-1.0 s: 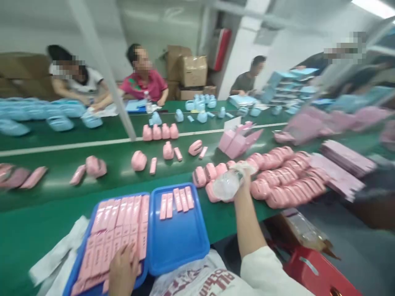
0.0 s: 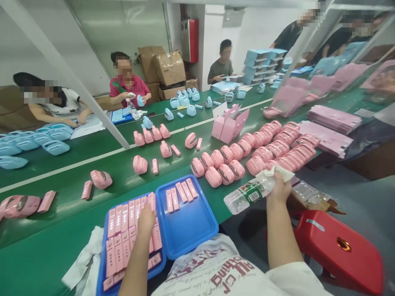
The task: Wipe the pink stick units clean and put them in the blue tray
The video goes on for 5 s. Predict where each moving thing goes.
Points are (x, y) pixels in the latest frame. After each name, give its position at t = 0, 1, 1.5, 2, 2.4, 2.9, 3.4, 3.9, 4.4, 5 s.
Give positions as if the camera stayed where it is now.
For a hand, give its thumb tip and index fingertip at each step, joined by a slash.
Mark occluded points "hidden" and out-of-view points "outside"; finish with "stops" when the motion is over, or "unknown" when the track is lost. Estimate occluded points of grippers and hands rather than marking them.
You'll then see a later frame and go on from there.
white wiping cloth: (275, 177) (214, 175) (173, 205) (174, 217) (180, 199) (204, 209) (231, 179) (271, 172) (278, 168) (272, 165)
clear plastic bottle: (248, 195) (230, 187) stops
pink stick unit: (152, 203) (174, 219) (173, 224) (165, 222) (179, 222) (178, 216) (231, 199) (231, 212) hidden hidden
left hand: (153, 210)/(146, 205) (179, 238)/(179, 219) (168, 237)/(177, 209) (149, 269)/(165, 202) (186, 246)/(171, 203) (169, 231)/(188, 216) (225, 201)/(230, 190) (235, 215)/(233, 214) (229, 203)/(226, 208) (226, 202)/(224, 207)
right hand: (271, 173)/(270, 172) (216, 170)/(215, 170) (185, 214)/(180, 195) (174, 240)/(166, 228) (188, 217)/(175, 203) (214, 206)/(200, 199) (243, 186)/(233, 180) (275, 163)/(264, 166) (280, 160)/(271, 161) (273, 155)/(265, 158)

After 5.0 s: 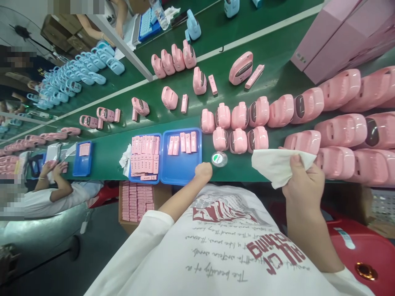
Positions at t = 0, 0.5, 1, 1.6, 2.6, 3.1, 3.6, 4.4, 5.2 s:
white wiping cloth: (278, 166) (278, 168) (276, 166) (256, 148) (151, 164) (143, 187) (122, 188) (119, 184) (194, 173)
pink stick unit: hidden hidden hidden (151, 182) (86, 191) (88, 188) hidden hidden (143, 176)
left hand: (210, 169)/(208, 170) (211, 169)/(210, 174) (211, 167)/(210, 168) (164, 176)/(179, 171) (118, 177)/(148, 173) (121, 166)/(140, 175) unknown
right hand: (293, 155)/(283, 149) (292, 158)/(280, 154) (291, 155)/(281, 151) (273, 138)/(261, 128) (149, 165)/(147, 150) (147, 185)/(140, 177) (124, 203)/(116, 191) (123, 199)/(114, 187) (201, 171)/(196, 164)

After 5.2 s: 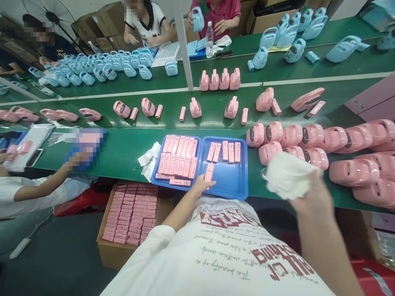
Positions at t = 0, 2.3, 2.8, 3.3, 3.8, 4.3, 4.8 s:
white wiping cloth: (288, 176) hidden (293, 165) (262, 163) (221, 160) (266, 157) (226, 156)
clear plastic bottle: (266, 173) hidden (272, 174) (284, 170) stops
pink stick unit: (209, 172) (211, 151) stops
pink stick unit: (193, 168) (192, 165) (200, 156) (227, 168) (232, 140) (215, 156) (225, 135)
left hand: (216, 182)/(211, 177) (192, 173)/(191, 169) (198, 160)/(198, 153) (211, 158)/(232, 166) (189, 153)/(225, 151) (201, 151)/(221, 164) (205, 147)/(229, 153)

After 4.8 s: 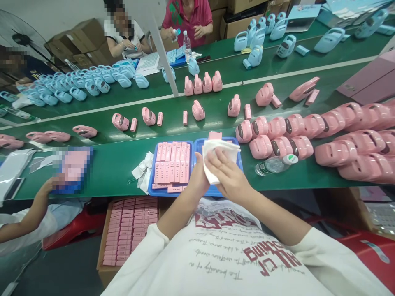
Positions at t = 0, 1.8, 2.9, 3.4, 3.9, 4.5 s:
white wiping cloth: (218, 158) (319, 165) (364, 148) hidden hidden (298, 149)
clear plastic bottle: (274, 165) (274, 165) (322, 161) hidden hidden (270, 164)
pink stick unit: (215, 137) (223, 176) (236, 170) stops
pink stick unit: (177, 189) (177, 189) (177, 189) (177, 189) (181, 177) (212, 164)
left hand: (197, 151)/(221, 154) (225, 176)/(222, 178) (199, 181)/(198, 178) (180, 191)/(180, 188) (182, 181)/(179, 178) (219, 168)/(213, 162)
right hand: (214, 180)/(207, 164) (345, 159)/(342, 156) (371, 157)/(367, 152) unknown

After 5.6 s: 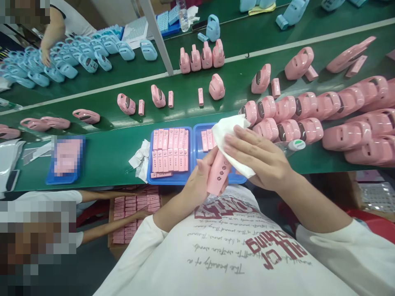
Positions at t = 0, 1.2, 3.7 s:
white wiping cloth: (233, 141) (264, 135) (212, 142)
pink stick unit: (220, 169) (213, 168) (209, 159)
left hand: (198, 159)/(232, 145) (181, 167)/(222, 165) unknown
right hand: (235, 161)/(224, 142) (285, 113)/(275, 139) (214, 156)/(208, 140)

